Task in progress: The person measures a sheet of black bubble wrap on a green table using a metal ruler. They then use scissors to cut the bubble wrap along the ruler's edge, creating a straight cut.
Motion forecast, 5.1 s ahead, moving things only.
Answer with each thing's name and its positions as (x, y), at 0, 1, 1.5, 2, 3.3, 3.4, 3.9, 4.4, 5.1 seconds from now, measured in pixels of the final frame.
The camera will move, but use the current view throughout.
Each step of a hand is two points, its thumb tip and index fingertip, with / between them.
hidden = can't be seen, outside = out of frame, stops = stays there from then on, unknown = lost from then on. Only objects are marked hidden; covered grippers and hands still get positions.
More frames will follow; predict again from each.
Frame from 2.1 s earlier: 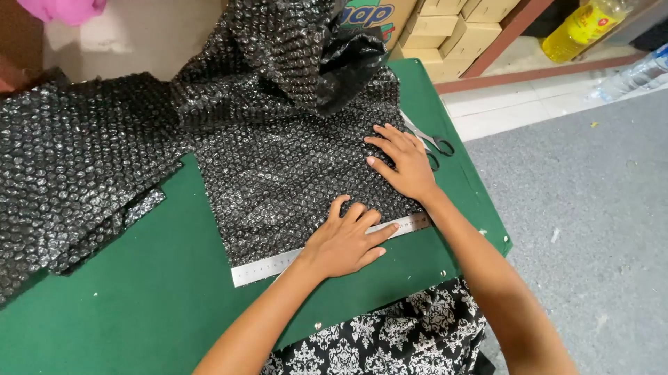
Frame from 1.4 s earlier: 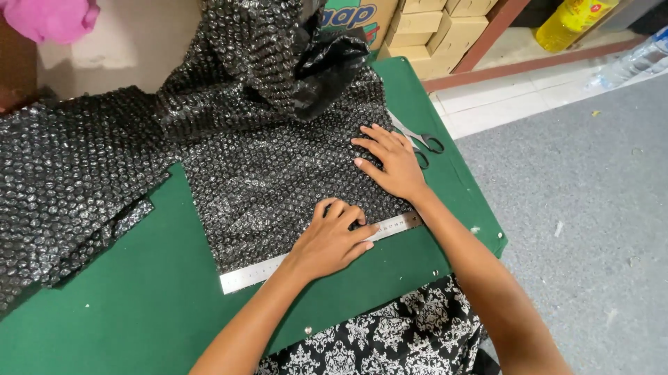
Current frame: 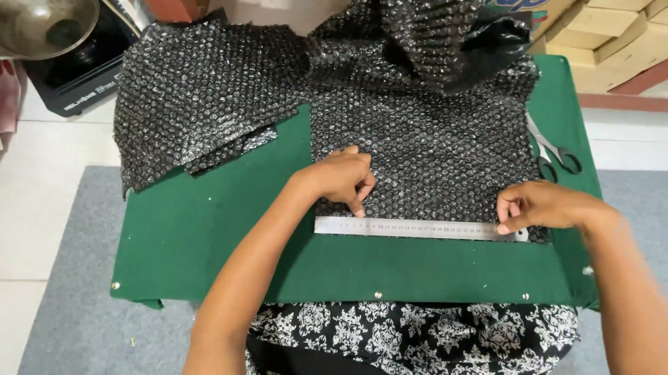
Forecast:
metal ruler: (422, 228) (415, 229) (415, 229) (415, 229) (376, 231) stops
large black bubble wrap sheet: (423, 120) (417, 120) (408, 124) (409, 120) (377, 120) stops
left hand: (359, 220)/(353, 201) (359, 219)/(352, 200) (355, 220)/(349, 201) (354, 215)/(350, 202) (367, 246)/(380, 206) (363, 244)/(375, 204) (372, 233)/(375, 206) (408, 233)/(411, 225) (408, 237)/(406, 222)
right hand: (499, 233)/(509, 230) (498, 233)/(505, 227) (498, 237)/(504, 224) (501, 234)/(503, 224) (459, 235)/(464, 226) (455, 233)/(460, 225) (445, 175)/(446, 165) (449, 181)/(450, 167) (453, 187)/(453, 169)

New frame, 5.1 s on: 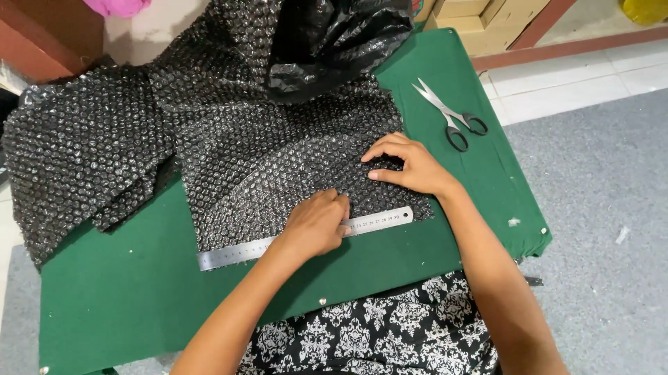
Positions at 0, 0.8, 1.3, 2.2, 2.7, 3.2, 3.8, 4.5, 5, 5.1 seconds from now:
metal ruler: (309, 237) (307, 238) (306, 238) (307, 238) (303, 237) (302, 238) (304, 237) (326, 184) (367, 145) (368, 152)
left hand: (344, 235)/(339, 221) (344, 232)/(342, 222) (343, 232)/(342, 222) (345, 231)/(344, 223) (338, 228)/(339, 217) (289, 200)/(289, 190) (326, 243)/(319, 222) (325, 175)/(323, 175) (369, 122)/(364, 124) (367, 127)/(361, 131)
right hand: (369, 177)/(364, 160) (367, 175)/(363, 160) (365, 175)/(360, 160) (364, 175)/(359, 160) (362, 174)/(358, 161) (363, 174)/(359, 160) (363, 174)/(358, 161) (369, 183)/(368, 175) (376, 156)/(374, 157) (373, 154)/(379, 141)

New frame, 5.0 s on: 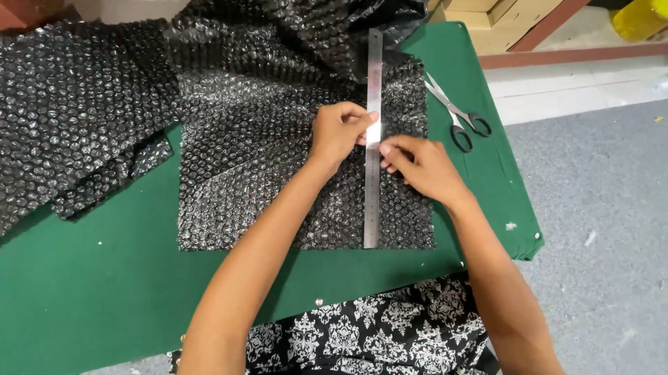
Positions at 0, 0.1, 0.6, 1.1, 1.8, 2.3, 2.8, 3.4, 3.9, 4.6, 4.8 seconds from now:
metal ruler: (373, 139) (374, 146) (372, 151) (373, 146) (391, 136) (386, 134) (381, 139) (379, 140) (385, 142) stops
large black bubble wrap sheet: (303, 115) (303, 115) (303, 115) (303, 115) (303, 115) (303, 115) (303, 115) (303, 115) (299, 110) (302, 102) (301, 99)
left hand: (376, 114)/(369, 116) (374, 120)/(366, 123) (351, 170)/(346, 138) (355, 164)/(345, 128) (354, 161)/(344, 125) (354, 161)/(343, 124) (353, 161)/(343, 124) (354, 161)/(344, 124) (348, 146)/(334, 127) (357, 101)/(359, 74) (357, 101)/(361, 63)
right hand: (383, 151)/(380, 152) (379, 148)/(385, 135) (370, 152)/(379, 121) (363, 146)/(372, 116) (383, 145)/(399, 114) (378, 140)/(391, 119) (380, 137)/(390, 123) (371, 164)/(364, 137) (375, 172)/(368, 141) (380, 117)/(392, 124) (384, 118)/(390, 119)

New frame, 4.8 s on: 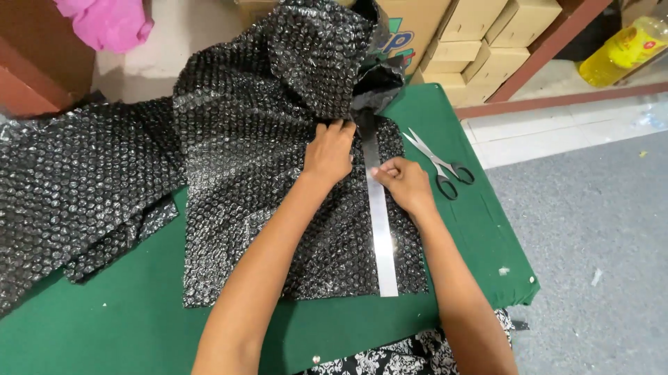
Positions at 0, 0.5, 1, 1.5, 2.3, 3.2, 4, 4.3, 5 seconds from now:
metal ruler: (377, 195) (376, 208) (373, 200) (363, 197) (366, 205) (350, 205) stops
large black bubble wrap sheet: (295, 161) (296, 167) (297, 165) (276, 171) (272, 172) (280, 168) (276, 179) stops
left hand: (348, 157)/(350, 125) (347, 158)/(374, 78) (363, 201)/(353, 167) (344, 201)/(336, 174) (342, 200)/(333, 171) (356, 207)/(336, 167) (345, 251)/(331, 204) (342, 247)/(329, 201) (341, 246)/(328, 204)
right hand: (373, 172)/(379, 172) (371, 182)/(377, 185) (372, 171)/(377, 172) (356, 168)/(363, 169) (366, 172)/(368, 172) (366, 178)/(361, 152) (353, 170)/(352, 144) (357, 167)/(355, 146) (338, 184)/(360, 180)

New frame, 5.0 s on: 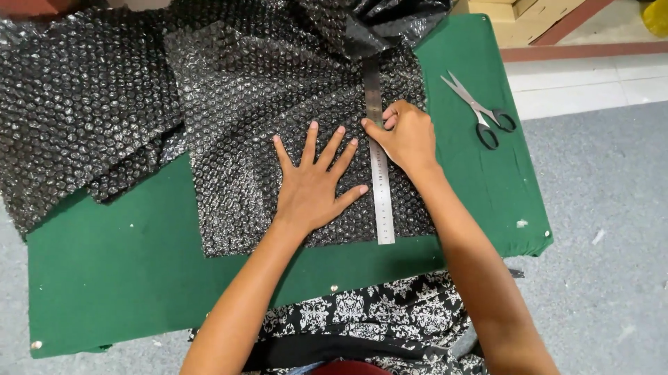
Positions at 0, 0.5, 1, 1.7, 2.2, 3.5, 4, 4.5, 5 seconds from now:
metal ruler: (378, 149) (380, 152) (392, 154) (370, 148) (342, 177) (322, 208) (335, 225) (345, 227) (330, 219)
left hand: (366, 187)/(355, 143) (367, 186)/(355, 141) (371, 179)/(355, 137) (315, 167)/(308, 133) (314, 169)/(305, 128) (307, 177)/(303, 111) stops
right hand: (364, 123)/(388, 121) (369, 121)/(387, 120) (393, 109)/(395, 114) (394, 115)/(396, 125) (372, 175)/(375, 188) (274, 231)/(269, 213) (301, 215)/(259, 222) (289, 226)/(260, 231) (292, 217)/(253, 230)

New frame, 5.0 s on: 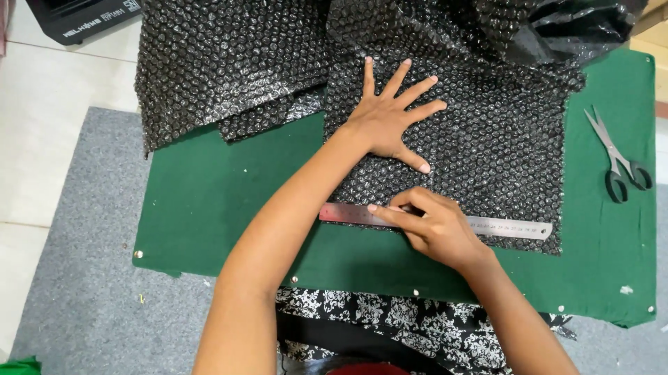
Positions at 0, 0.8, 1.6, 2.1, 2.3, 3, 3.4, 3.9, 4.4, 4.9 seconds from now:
left hand: (429, 173)/(446, 102) (428, 172)/(436, 87) (429, 171)/(440, 86) stops
right hand: (407, 209)/(373, 211) (380, 227)/(376, 207) (445, 199)/(439, 193) (536, 205)/(532, 213) (539, 205)/(537, 215) (518, 225)/(516, 214) (457, 234)/(451, 212) (454, 239)/(448, 218) (504, 213)/(504, 198) (549, 232)/(543, 228)

